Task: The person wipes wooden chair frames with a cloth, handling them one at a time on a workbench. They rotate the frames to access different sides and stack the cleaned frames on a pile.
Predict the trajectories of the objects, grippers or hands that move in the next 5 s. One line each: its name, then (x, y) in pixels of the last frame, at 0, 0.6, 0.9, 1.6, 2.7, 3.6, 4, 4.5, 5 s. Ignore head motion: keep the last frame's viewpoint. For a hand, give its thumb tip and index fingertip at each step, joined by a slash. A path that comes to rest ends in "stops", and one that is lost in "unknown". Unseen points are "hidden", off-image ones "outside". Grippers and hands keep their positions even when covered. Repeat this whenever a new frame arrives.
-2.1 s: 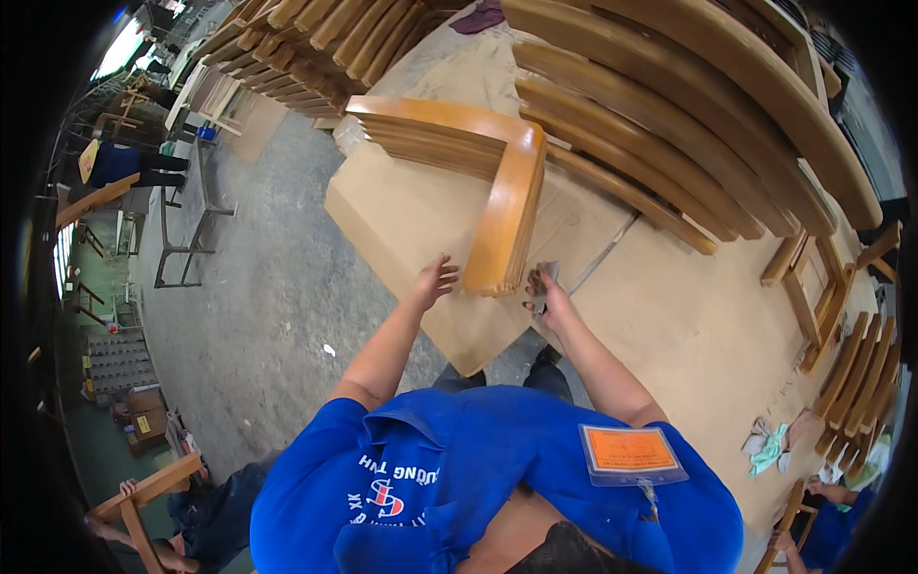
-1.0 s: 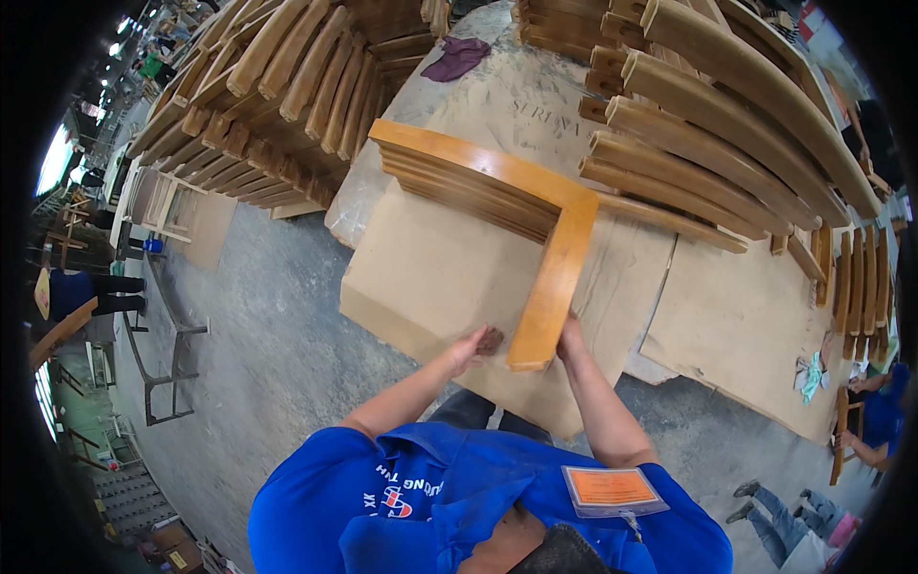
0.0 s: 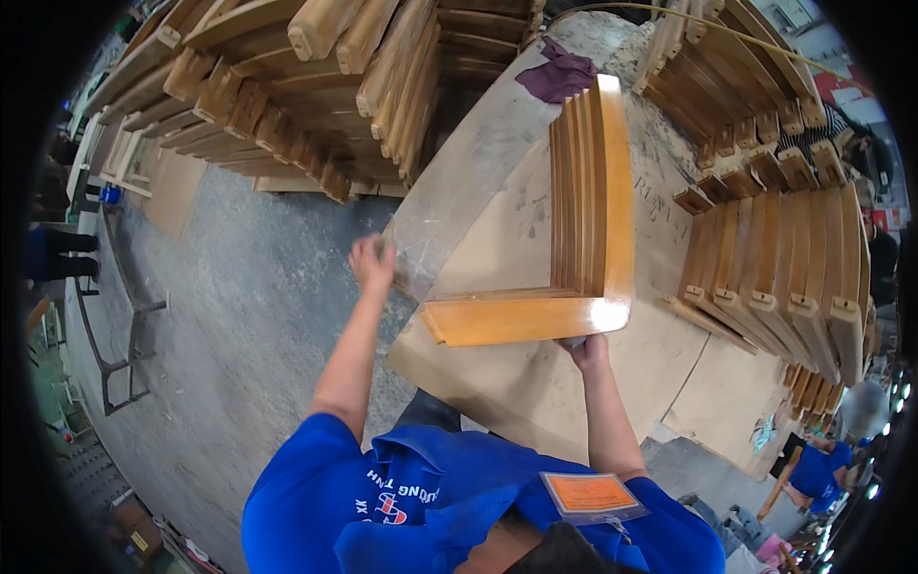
stack of L-shaped wooden pieces: (588, 280) (590, 275) (589, 280) (561, 202) (547, 203) (512, 191) stops
tall stack of wooden chair frames: (767, 258) (767, 258) (767, 258) (767, 258) (767, 258) (767, 258) (731, 273) (724, 279) (729, 282)
small folded grey-white cloth: (574, 343) hidden hidden (548, 252) (528, 257) (689, 363) (715, 337) (716, 344) (708, 347)
left hand: (399, 250)/(384, 242) (414, 230)/(395, 222) (419, 284)/(410, 267) (407, 203)/(413, 202) (397, 165)/(404, 165) (529, 282)/(528, 272) (637, 273)/(640, 263) (664, 187)/(661, 173) (655, 178)/(653, 167)
right hand: (592, 315)/(573, 310) (594, 294)/(574, 288) (591, 297)/(575, 288) (571, 232)/(556, 224) (554, 232)/(542, 231) (707, 362)/(696, 352) (736, 342)/(727, 324) (743, 350)/(730, 333) (737, 353)/(726, 335)

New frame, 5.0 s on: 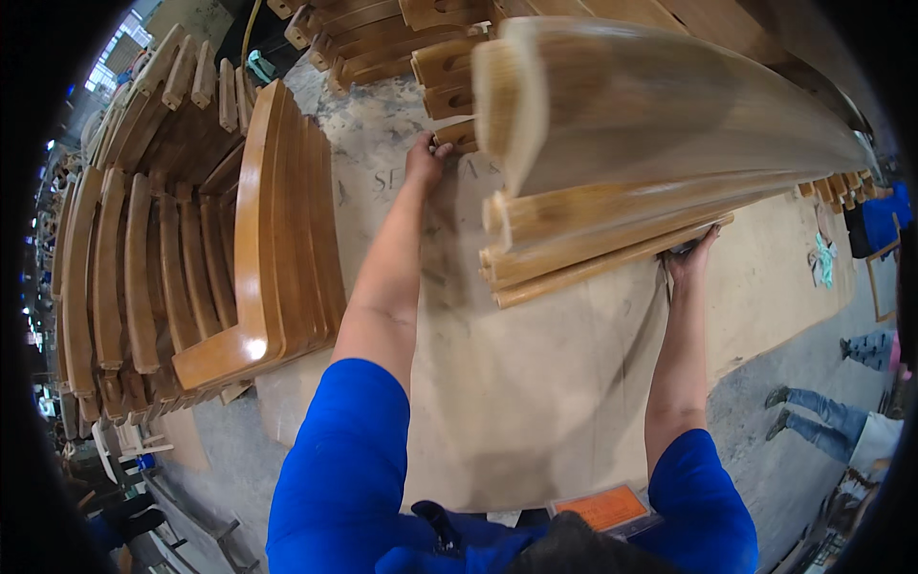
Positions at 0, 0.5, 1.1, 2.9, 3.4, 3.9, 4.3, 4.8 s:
tall stack of wooden chair frames: (617, 165) (508, 177) (495, 164) (459, 118) (459, 118) (459, 118) (425, 172) (432, 145)
small folded grey-white cloth: (680, 248) (629, 270) (616, 271) (666, 524) (682, 512) (644, 415) (628, 362) (628, 367)
left hand: (448, 143)/(439, 134) (384, 183)/(380, 176) (415, 334)/(401, 312) unknown
right hand: (718, 226)/(692, 214) (668, 252)/(640, 236) (658, 252)/(632, 234) (650, 529)/(654, 527) (670, 519)/(674, 514) (644, 428)/(658, 396) (628, 375)/(638, 341) (629, 380)/(640, 344)

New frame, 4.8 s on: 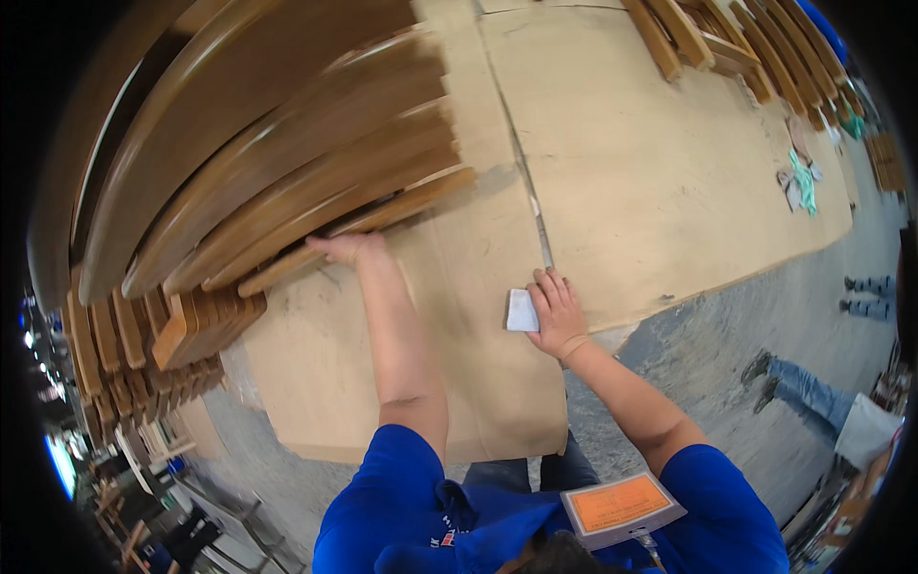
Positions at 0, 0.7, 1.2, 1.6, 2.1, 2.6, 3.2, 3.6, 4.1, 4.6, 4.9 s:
tall stack of wooden chair frames: (265, 151) (252, 115) (236, 104) (235, 145) (233, 96) stops
varnished wooden chair frame: (710, 32) (710, 32) (710, 32) (710, 32) (710, 32) (710, 32) (710, 32) (695, 15) (722, 112) (707, 166) (708, 165)
small folded grey-white cloth: (522, 310) (515, 314) (516, 313) (521, 309) (619, 346) (708, 348) (765, 348) (767, 338) (793, 207) (740, 189) (743, 199)
left hand: (304, 237)/(320, 230) (291, 210)/(307, 213) (283, 189)/(300, 196) (305, 204)/(322, 214) (507, 406)/(486, 371) (638, 332)/(618, 301) (682, 56)/(653, 48) (664, 54)/(647, 54) (666, 223)/(645, 208) (634, 229)/(600, 226) (644, 178)/(613, 178)
right hand: (529, 324)/(531, 284) (523, 331)/(525, 290) (523, 333)/(525, 289) (527, 322)/(530, 284) (608, 356)/(615, 325) (743, 360)/(737, 352) (767, 348)/(759, 351) (771, 336)/(762, 342) (798, 217)/(790, 204) (743, 199)/(735, 181) (742, 210)/(734, 192)

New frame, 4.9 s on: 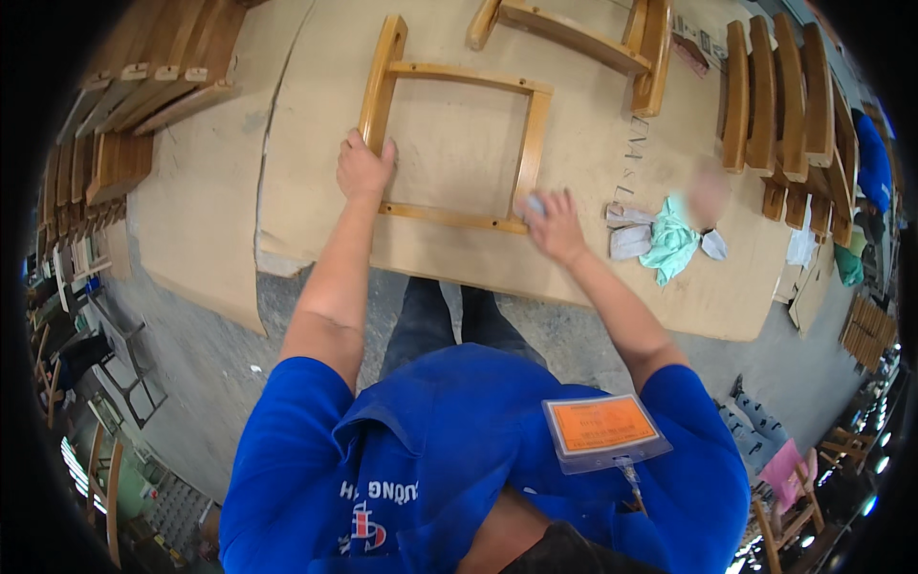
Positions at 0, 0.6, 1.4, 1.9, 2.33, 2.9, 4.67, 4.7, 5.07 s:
small folded grey-white cloth: (534, 207) (547, 146) (543, 152) (547, 127) (555, 123) (545, 107) (538, 208) (538, 208) (523, 203)
right hand: (528, 217)/(519, 193) (542, 161)/(533, 137) (538, 158)/(528, 140) (542, 135)/(536, 119) (550, 140)/(541, 122) (543, 120)/(533, 99) (538, 202)/(540, 188) (539, 204)/(541, 187) (530, 207)/(536, 186)

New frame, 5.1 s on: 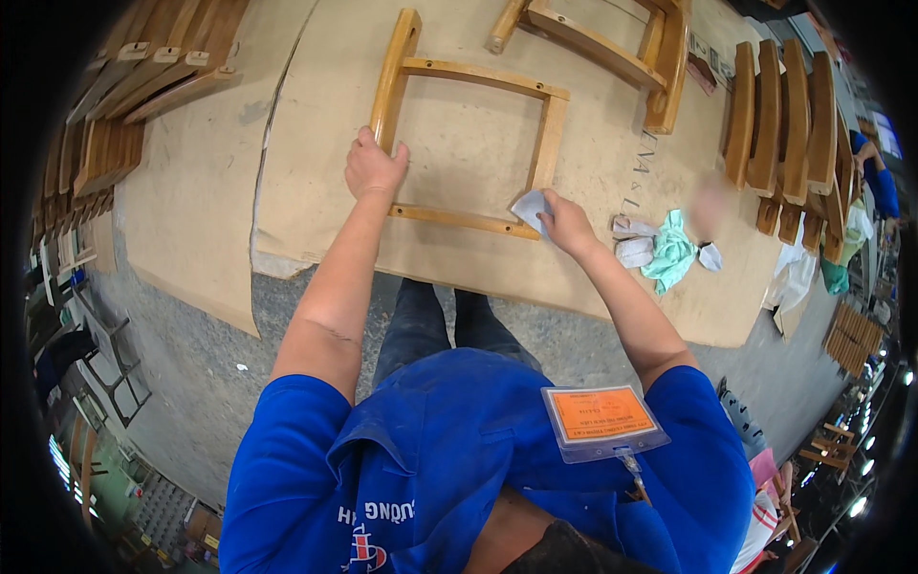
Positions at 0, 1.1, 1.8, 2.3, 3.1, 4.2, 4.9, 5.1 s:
small folded grey-white cloth: (531, 211) (525, 213) (530, 205) (547, 185) (549, 215) (539, 220) (537, 189) (583, 112)
right hand: (538, 216)/(544, 194) (525, 213)/(532, 191) (528, 207)/(541, 183) (545, 191)/(559, 175) (556, 227)/(545, 200) (537, 249)/(535, 216) (543, 206)/(537, 174) (571, 130)/(576, 100)

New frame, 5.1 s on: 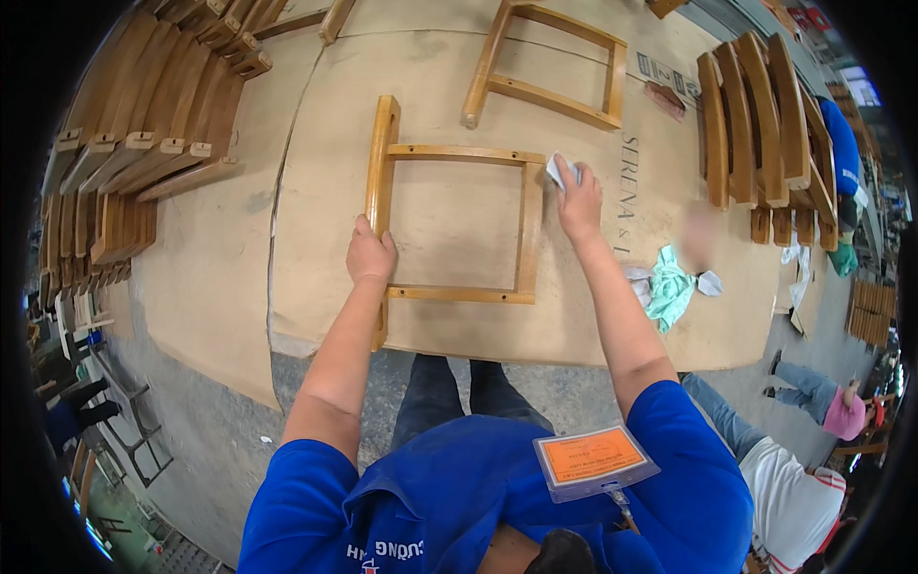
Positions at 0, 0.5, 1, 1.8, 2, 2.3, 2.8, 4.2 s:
small folded grey-white cloth: (561, 171) (507, 162) (535, 173) (432, 162) (488, 165) (407, 158) (437, 165) (527, 166)
left hand: (385, 235)/(363, 221) (387, 235)/(366, 220) (388, 236)/(366, 221) (390, 236)/(368, 221) (391, 237)/(371, 223) (392, 236)/(374, 224) (388, 232)/(385, 226) (390, 228)/(381, 219)
right hand: (553, 190)/(553, 160) (527, 179)/(515, 152) (539, 189)/(529, 158) (447, 173)/(435, 146) (492, 181)/(484, 152) (428, 174)/(409, 150) (449, 169)/(424, 148) (543, 181)/(526, 156)

